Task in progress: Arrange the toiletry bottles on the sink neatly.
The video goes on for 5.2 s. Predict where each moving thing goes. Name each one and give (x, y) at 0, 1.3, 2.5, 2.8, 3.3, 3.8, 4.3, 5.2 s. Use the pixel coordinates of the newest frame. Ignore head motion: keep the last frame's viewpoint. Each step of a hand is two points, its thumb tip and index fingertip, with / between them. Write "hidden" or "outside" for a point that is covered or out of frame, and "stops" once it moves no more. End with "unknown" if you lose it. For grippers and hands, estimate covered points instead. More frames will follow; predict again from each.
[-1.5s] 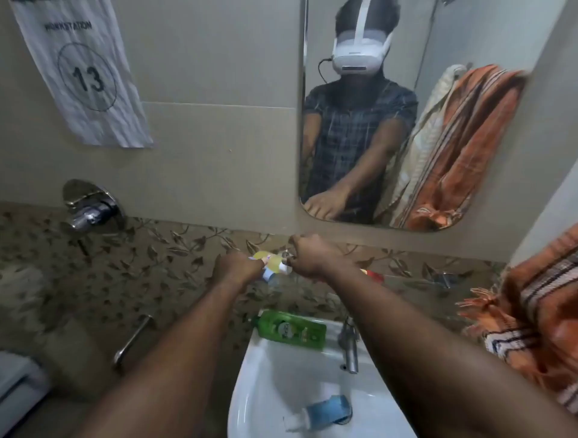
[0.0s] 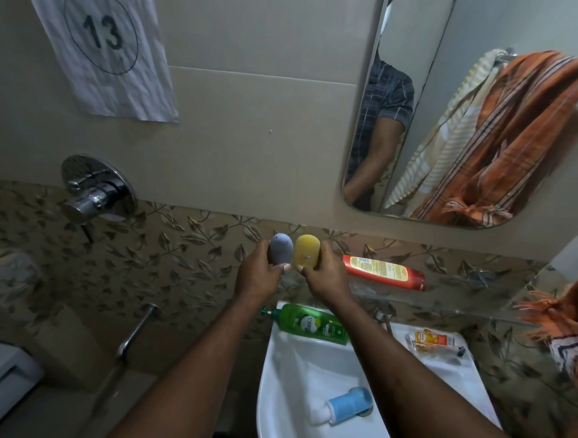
red shampoo bottle: (383, 272) (369, 267) (353, 241) (341, 240) (345, 243) stops
green pump bottle: (311, 323) (311, 323) (311, 323) (311, 323) (311, 323) (309, 321) (300, 325) (408, 311)
left hand: (286, 266)/(275, 248) (357, 288)/(348, 281) (335, 284)/(338, 275) (314, 298)/(321, 299) (309, 314)/(314, 318) (303, 341)/(304, 337) (308, 355)/(301, 350) (415, 341)/(413, 323)
right hand: (300, 266)/(309, 255) (391, 277)/(399, 253) (339, 263)/(349, 245) (331, 262)/(338, 242) (333, 268)/(351, 243) (325, 339)/(332, 324) (315, 340)/(320, 323) (409, 355)/(418, 318)

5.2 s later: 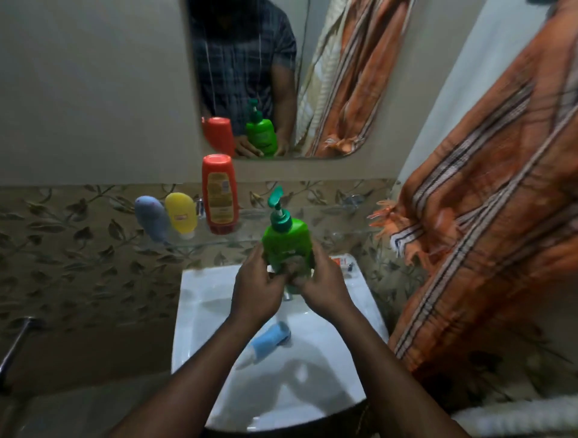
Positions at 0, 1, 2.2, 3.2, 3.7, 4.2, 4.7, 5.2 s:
green pump bottle: (287, 244) (378, 169) (381, 181) stops
light blue bottle with white pump: (266, 342) (266, 342) (266, 342) (262, 356) (279, 318) (314, 254) (332, 198) (334, 198)
left hand: (293, 267)/(288, 252) (373, 189)/(365, 180) (302, 287)/(297, 294) (241, 353)/(247, 339) (288, 325)/(278, 300) (325, 272)/(312, 247) (344, 212)/(333, 196) (342, 214)/(329, 199)
right hand: (289, 280)/(296, 247) (369, 196)/(385, 187) (303, 296)/(300, 294) (269, 355)/(268, 340) (278, 330)/(284, 316) (313, 280)/(315, 258) (329, 224)/(338, 203) (331, 222)/(340, 198)

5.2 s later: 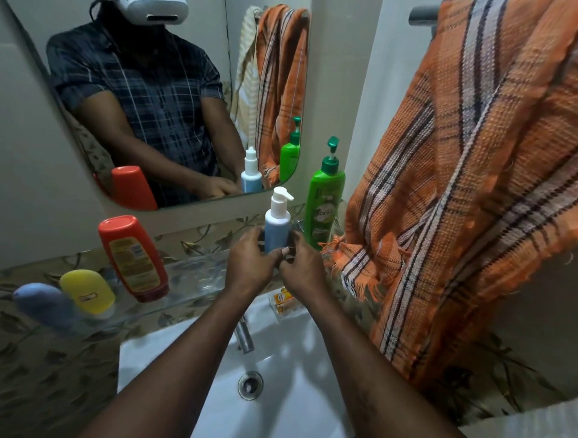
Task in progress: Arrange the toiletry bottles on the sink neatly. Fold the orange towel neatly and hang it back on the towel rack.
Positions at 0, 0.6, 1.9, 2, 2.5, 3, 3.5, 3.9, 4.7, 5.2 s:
orange striped towel: (465, 181) (465, 181) (465, 181) (465, 181) (465, 181) (459, 193) (469, 215) (480, 240) outside outside
left hand: (287, 248)/(270, 233) (293, 240)/(279, 225) (292, 245)/(264, 223) (287, 249)/(259, 229) (313, 280)/(302, 266) (413, 262)/(402, 248) (401, 286)/(425, 200) outside outside outside
right hand: (277, 258)/(283, 229) (286, 251)/(295, 234) (302, 254)/(337, 224) (299, 266)/(329, 237) (316, 302)/(314, 287) (440, 275)/(493, 261) (349, 426)/(335, 375) (487, 343)/(469, 299) unknown

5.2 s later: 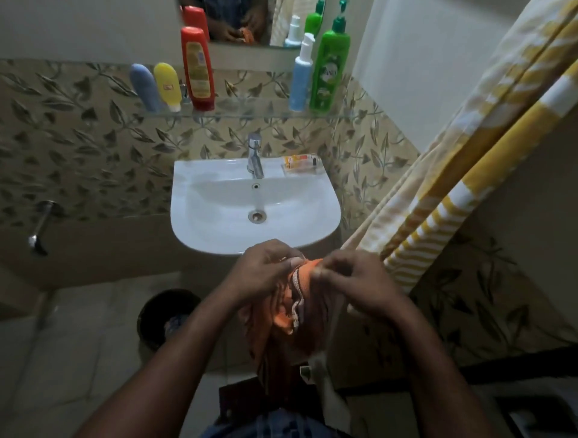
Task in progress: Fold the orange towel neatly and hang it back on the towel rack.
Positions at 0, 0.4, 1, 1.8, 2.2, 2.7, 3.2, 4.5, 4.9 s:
orange striped towel: (287, 312) (285, 318) (284, 329) (292, 331) (290, 320) (291, 299) (295, 297) (303, 304) (287, 312)
left hand: (303, 260)/(309, 261) (300, 268)/(305, 269) (285, 274)/(285, 283) (294, 302)/(294, 320) (302, 235)/(307, 242) (312, 240)/(315, 221) (313, 231)/(303, 241) (298, 251)/(290, 254) (289, 240)/(294, 246)
right hand: (313, 268)/(317, 271) (311, 291)/(307, 279) (307, 290)/(312, 289) (308, 246)/(319, 252) (304, 262)/(318, 255) (337, 219)/(337, 229) (356, 227)/(354, 228) (364, 209)/(357, 220) (297, 251)/(299, 244)

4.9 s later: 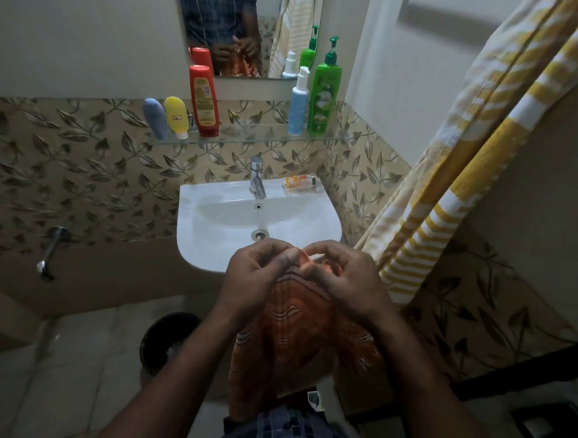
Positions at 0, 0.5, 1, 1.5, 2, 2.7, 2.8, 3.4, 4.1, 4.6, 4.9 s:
orange striped towel: (294, 325) (311, 324) (305, 337) (304, 332) (313, 323) (319, 314) (316, 317) (304, 330) (309, 323) (301, 333) (294, 336)
left hand: (294, 251)/(299, 257) (293, 280)/(289, 286) (303, 262)/(298, 267) (297, 263)/(289, 267) (295, 274)/(289, 269) (301, 282)/(297, 286) (295, 272)/(294, 277) (294, 272)/(292, 276) (284, 286)/(277, 286) (285, 270)/(286, 270) (301, 273)/(299, 277)
right hand: (302, 260)/(303, 256) (358, 230)/(354, 246) (304, 263)/(310, 274) (313, 260)/(315, 258) (360, 229)/(355, 234) (361, 223)/(360, 227) (355, 230)/(352, 229) (341, 240)/(338, 242) (350, 237)/(349, 239) (311, 271)/(315, 264) (307, 269)/(313, 272)

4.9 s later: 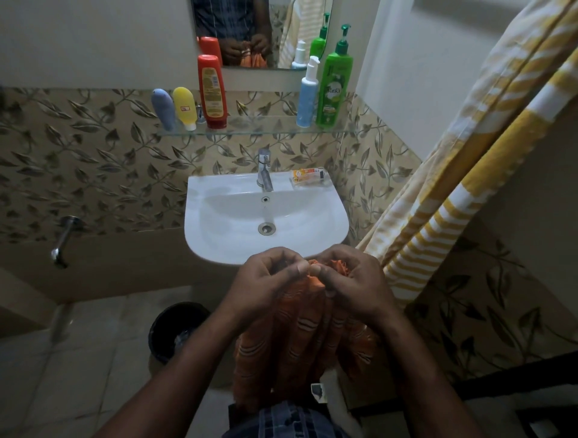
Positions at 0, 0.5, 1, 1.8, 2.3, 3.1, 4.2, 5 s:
orange striped towel: (296, 330) (301, 328) (307, 318) (292, 330) (297, 319) (300, 309) (233, 255) (281, 263)
left hand: (304, 267)/(302, 271) (290, 265)/(287, 266) (291, 279)/(287, 283) (280, 269)/(281, 269) (276, 275)/(274, 279) (240, 290)/(248, 282) (235, 216)/(248, 219) (295, 228)/(293, 232)
right hand: (311, 264)/(317, 267) (308, 270)/(317, 254) (334, 254)/(335, 251) (300, 279)/(299, 264) (325, 262)/(329, 264) (337, 261)/(335, 263) (236, 254)/(238, 255) (294, 199)/(304, 207)

